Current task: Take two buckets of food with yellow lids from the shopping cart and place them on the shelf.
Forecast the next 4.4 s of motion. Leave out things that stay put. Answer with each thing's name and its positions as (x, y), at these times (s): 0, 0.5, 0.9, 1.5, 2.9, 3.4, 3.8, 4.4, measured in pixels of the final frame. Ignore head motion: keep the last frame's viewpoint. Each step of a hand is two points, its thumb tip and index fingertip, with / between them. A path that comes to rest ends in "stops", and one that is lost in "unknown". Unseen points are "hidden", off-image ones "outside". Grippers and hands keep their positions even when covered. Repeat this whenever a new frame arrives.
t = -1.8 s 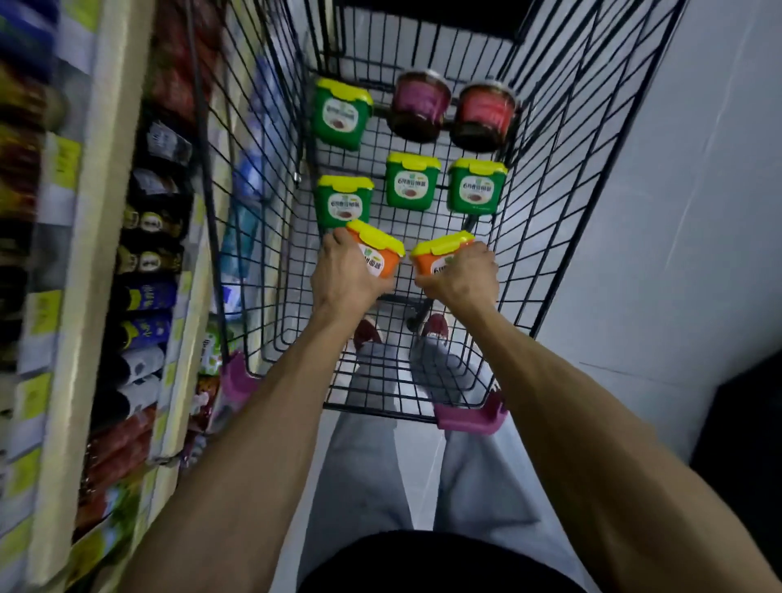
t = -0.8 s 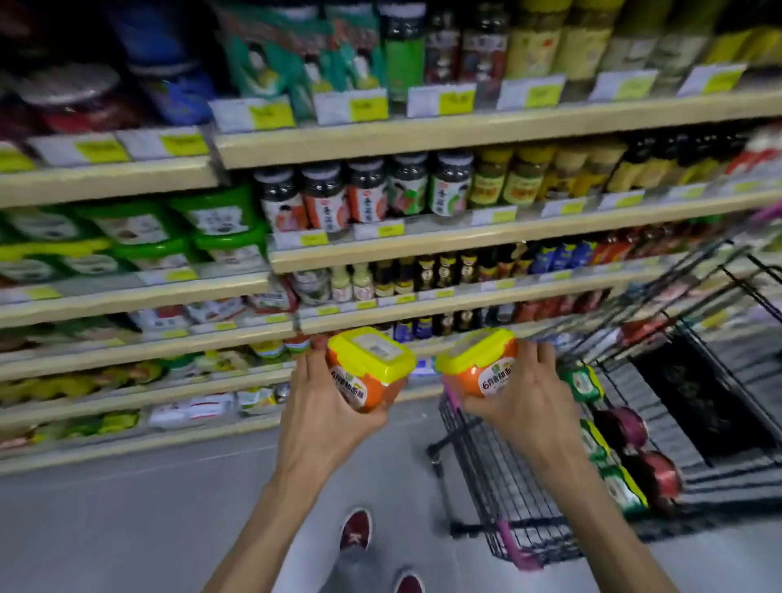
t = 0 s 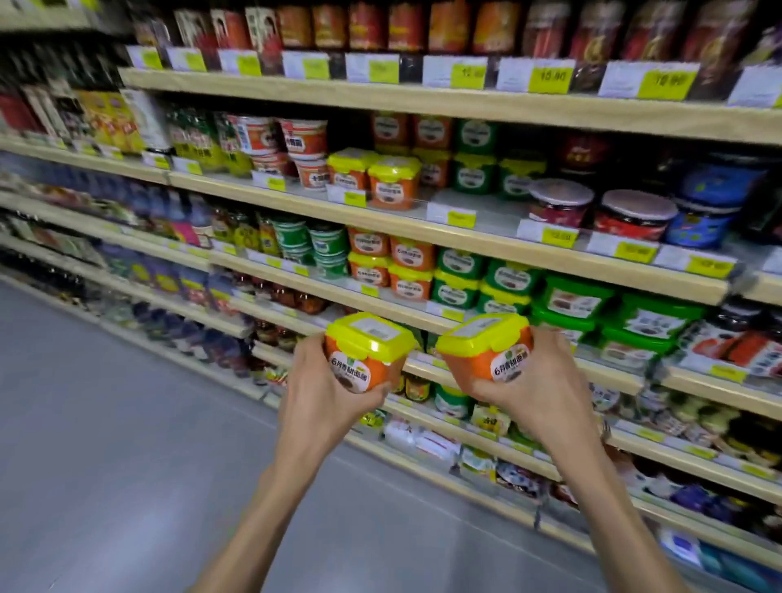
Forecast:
orange tub with yellow lid: (368, 352) (338, 207) (333, 147) (340, 136) (340, 134) (340, 134) (340, 134) hidden
orange tub with yellow lid: (486, 352) (445, 220) (431, 167) (414, 152) (395, 144) stops
left hand: (394, 386)/(338, 341) (360, 225)/(315, 202) (354, 161)/(311, 146) (359, 140)/(322, 130) (327, 195)/(315, 173) (315, 218)/(308, 191) (321, 233)/(321, 204) (465, 355)/(479, 323)
right hand: (458, 377)/(509, 343) (424, 236)/(472, 207) (410, 180)/(459, 155) (387, 158)/(440, 139) (365, 143)/(414, 142) (363, 155)/(410, 143) (374, 224)/(406, 201) (517, 402)/(569, 396)

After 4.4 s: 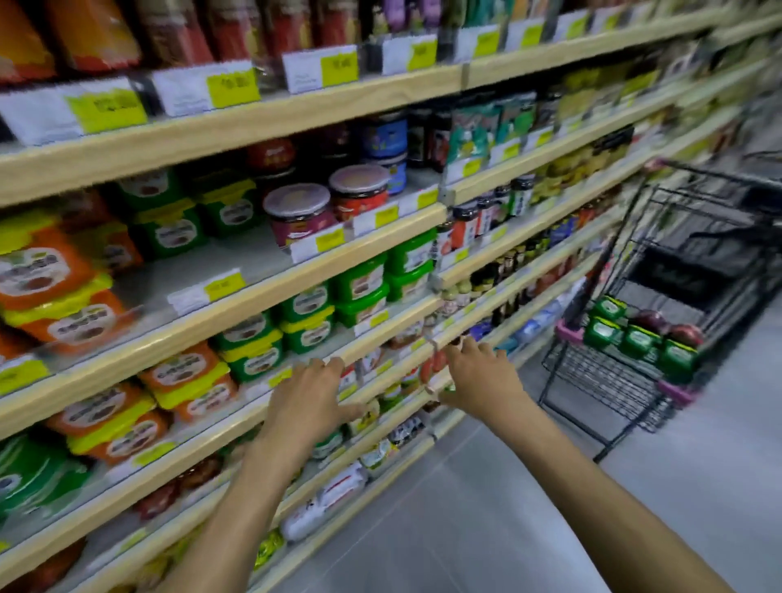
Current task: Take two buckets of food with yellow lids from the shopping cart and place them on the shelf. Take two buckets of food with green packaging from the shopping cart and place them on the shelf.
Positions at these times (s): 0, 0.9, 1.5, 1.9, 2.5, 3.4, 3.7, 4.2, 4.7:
green tub with yellow lid: (601, 331) (601, 331) (601, 331) (601, 331) (601, 331) (625, 309) (642, 289) (640, 298) (558, 414)
green tub with yellow lid: (639, 342) (639, 342) (639, 342) (639, 342) (639, 339) (667, 318) (673, 282) (652, 265) (584, 311)
left hand: (371, 403)/(345, 364) (647, 355)/(627, 339) (640, 318)/(625, 313) (627, 319)/(613, 317) (615, 341)/(586, 326) (635, 321)/(608, 298) (661, 301)/(622, 280) (682, 302)/(624, 301) (607, 412)/(549, 429)
right hand: (437, 392)/(453, 350) (716, 379)/(726, 361) (692, 335)/(701, 331) (677, 336)/(681, 333) (625, 332)/(653, 347) (667, 326)/(677, 313) (685, 294)/(675, 271) (681, 286)/(652, 255) (614, 339)/(572, 298)

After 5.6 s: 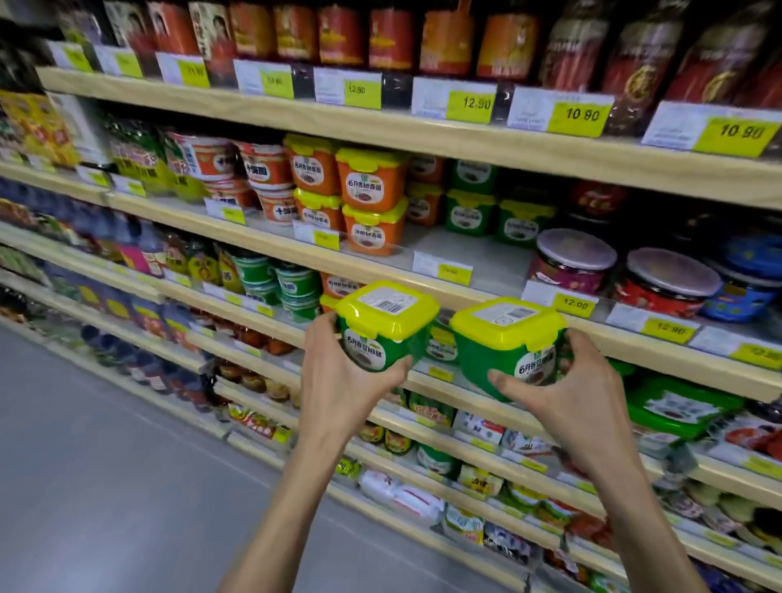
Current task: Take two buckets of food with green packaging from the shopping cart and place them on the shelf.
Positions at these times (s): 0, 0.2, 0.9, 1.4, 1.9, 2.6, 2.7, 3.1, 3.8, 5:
green tub with yellow lid: (385, 326) (404, 267) (442, 206) (442, 218) (437, 226) (430, 227) (430, 227) (430, 227) (430, 227) hidden
green tub with yellow lid: (508, 347) (510, 309) (522, 224) (525, 224) (521, 227) (496, 230) (495, 232) (487, 236) (488, 242) hidden
left hand: (413, 361)/(352, 315) (427, 297)/(373, 258) (470, 229)/(413, 206) (468, 244)/(413, 223) (438, 251)/(405, 233) (347, 352)/(343, 320) (346, 356)/(342, 326) (347, 374)/(347, 344) (442, 445)/(452, 403) outside
right hand: (487, 375)/(537, 353) (490, 326)/(549, 323) (488, 233)/(553, 227) (494, 236)/(563, 226) (490, 240)/(558, 232) (469, 239)/(529, 242) (467, 240)/(529, 242) (466, 251)/(516, 266) (556, 471)/(585, 444) outside

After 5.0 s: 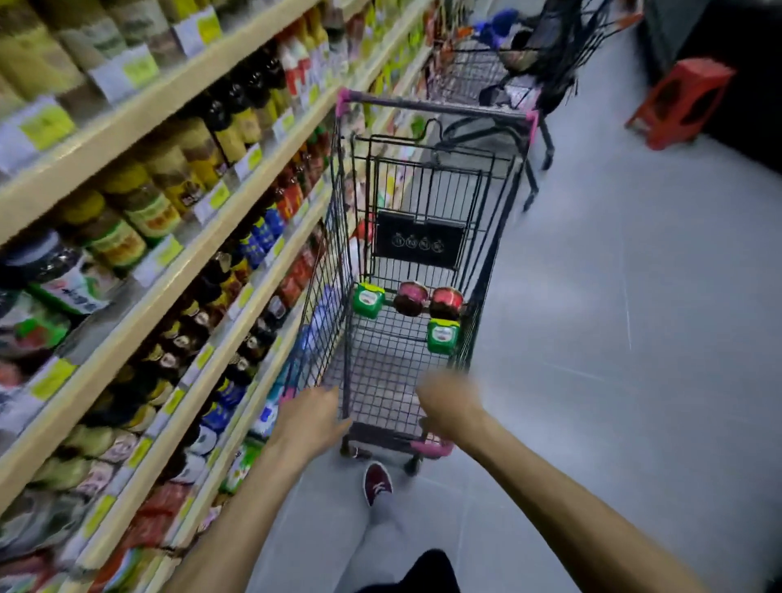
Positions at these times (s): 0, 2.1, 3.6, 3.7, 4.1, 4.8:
green tub with yellow lid: (368, 300) (374, 305) (146, 258) (91, 305) outside hidden
green tub with yellow lid: (442, 336) (434, 331) (299, 207) (266, 224) outside hidden
left hand: (352, 417)/(336, 402) (389, 315)/(357, 303) (198, 278)/(106, 268) (157, 327)/(38, 322) outside unknown
right hand: (423, 415)/(424, 389) (417, 332)/(451, 333) (284, 245)/(327, 184) (255, 267)/(291, 198) outside/(40, 328) unknown

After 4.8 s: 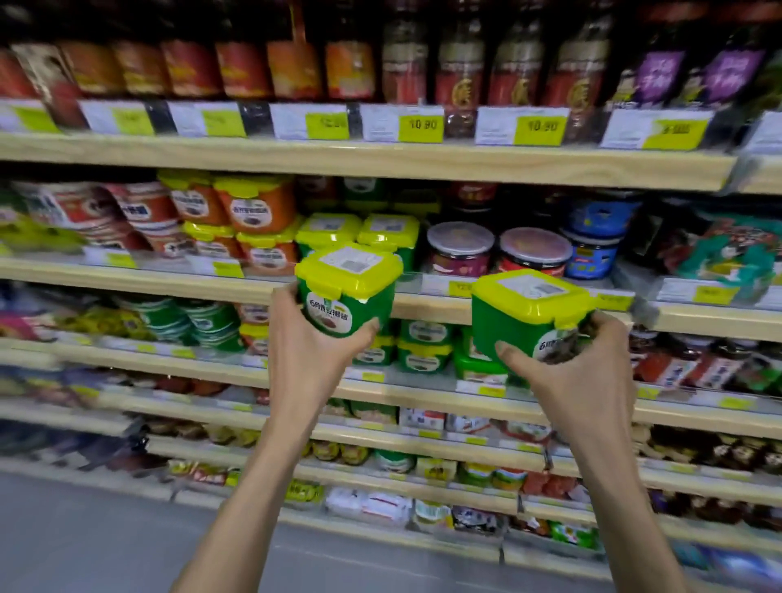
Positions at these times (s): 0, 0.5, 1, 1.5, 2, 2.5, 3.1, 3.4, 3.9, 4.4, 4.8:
green tub with yellow lid: (347, 290) (321, 224) (318, 210) (321, 211) stops
green tub with yellow lid: (532, 318) (454, 266) (450, 251) (439, 235) (416, 217) (400, 209) (397, 205) (393, 222) stops
left hand: (378, 321)/(314, 285) (343, 240)/(283, 220) (350, 211)/(288, 208) (353, 213)/(290, 207) (321, 263)/(285, 244) (284, 367)/(273, 344) (285, 401)/(279, 376) (285, 418)/(282, 388) (355, 428)/(356, 394) (603, 537)/(597, 493) outside
right hand: (499, 341)/(577, 314) (417, 288)/(489, 250) (420, 272)/(483, 234) (415, 247)/(476, 215) (382, 223)/(451, 206) (355, 215)/(422, 208) (348, 212)/(414, 206) (353, 244)/(421, 216) (445, 415)/(469, 375) outside outside

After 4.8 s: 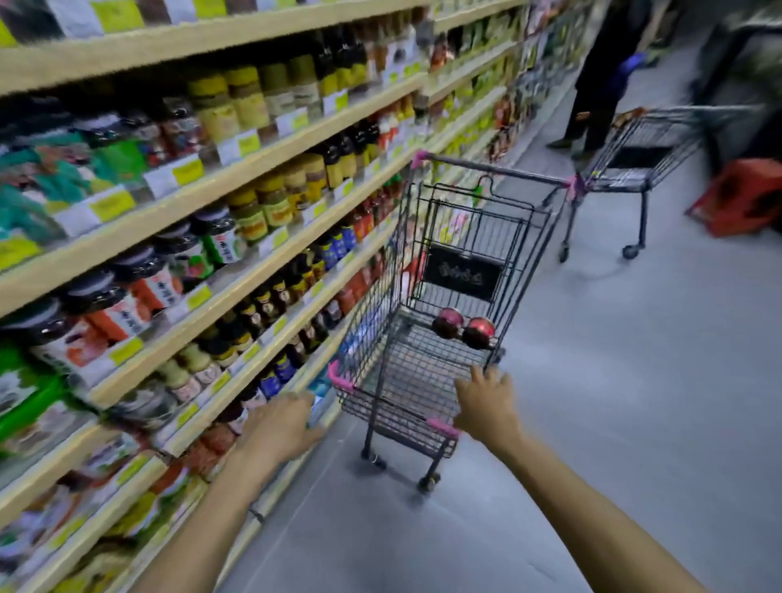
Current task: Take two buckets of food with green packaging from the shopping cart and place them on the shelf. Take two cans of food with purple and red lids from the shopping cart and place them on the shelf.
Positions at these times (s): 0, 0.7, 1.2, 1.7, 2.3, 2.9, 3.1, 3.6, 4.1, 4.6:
jar with purple label: (448, 323) (448, 323) (448, 323) (448, 323) (449, 325) (422, 310) (407, 289) (318, 376) outside outside
jar with red label: (479, 333) (479, 333) (479, 333) (479, 333) (476, 331) (463, 308) (452, 290) (373, 299) (190, 383) outside
left hand: (323, 426)/(309, 409) (406, 339)/(399, 331) (433, 311)/(422, 311) (452, 310)/(443, 311) (462, 328)/(438, 323) (441, 307)/(409, 316) (429, 285)/(402, 292) (347, 368)/(298, 387) (150, 579)/outside outside
right hand: (453, 414)/(462, 386) (483, 342)/(485, 331) (467, 318)/(476, 317) (470, 323)/(481, 337) (468, 335)/(476, 341) (453, 312)/(473, 309) (445, 296)/(459, 290) (379, 322)/(368, 288) (207, 417)/(193, 359) outside

